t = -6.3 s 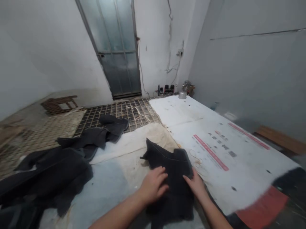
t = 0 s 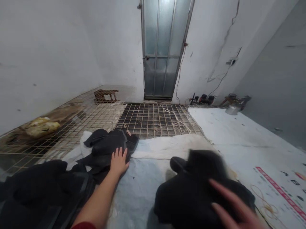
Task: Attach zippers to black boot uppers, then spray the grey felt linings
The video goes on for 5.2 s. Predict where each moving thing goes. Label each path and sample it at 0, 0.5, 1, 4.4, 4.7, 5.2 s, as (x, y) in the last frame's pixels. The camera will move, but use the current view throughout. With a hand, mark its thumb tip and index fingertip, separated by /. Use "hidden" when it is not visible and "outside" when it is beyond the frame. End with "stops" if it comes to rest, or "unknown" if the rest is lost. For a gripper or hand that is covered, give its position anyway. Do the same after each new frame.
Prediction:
black boot upper piece: (196, 184) (229, 195) hidden hidden hidden hidden
black boot upper piece: (109, 148) (128, 142) (182, 126) hidden hidden hidden
small bunch of black boot uppers: (38, 191) hidden hidden outside outside outside
right hand: (217, 200)/(212, 180) (245, 210)/(245, 198) (243, 213)/(240, 211) outside outside unknown

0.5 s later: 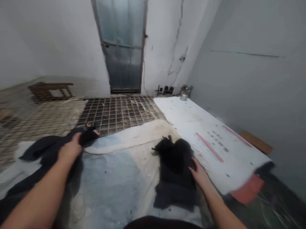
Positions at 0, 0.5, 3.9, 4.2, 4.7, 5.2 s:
black boot upper piece: (90, 142) (132, 114) hidden hidden hidden hidden
small bunch of black boot uppers: hidden hidden hidden hidden outside (241, 142)
right hand: (190, 166)/(191, 158) (189, 168)/(189, 168) outside unknown

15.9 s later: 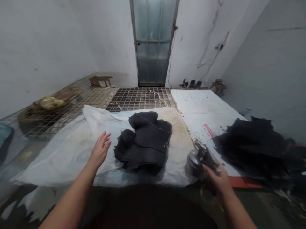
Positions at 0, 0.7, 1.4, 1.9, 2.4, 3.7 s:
metal spray gun: (200, 160) (143, 186) (133, 194) (158, 191) (188, 189) (199, 144)
left hand: (109, 139)/(111, 135) (37, 186)/(45, 175) (29, 197)/(33, 184) (50, 183)/(53, 172) (96, 158)/(95, 147) (145, 161)/(149, 154)
right hand: (203, 162)/(203, 153) (158, 188)/(153, 173) (150, 192)/(143, 178) (172, 188)/(166, 171) (190, 191)/(182, 175) (197, 139)/(193, 132)

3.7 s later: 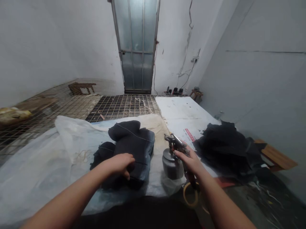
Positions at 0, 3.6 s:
thick stack of felt-lined boot uppers: (125, 155) (118, 152)
metal spray gun: (174, 158) (155, 188)
black boot upper piece: (130, 143) (87, 125)
left hand: (126, 179)/(131, 169) (88, 142)/(92, 138)
right hand: (175, 150)/(172, 143) (157, 198)/(162, 180)

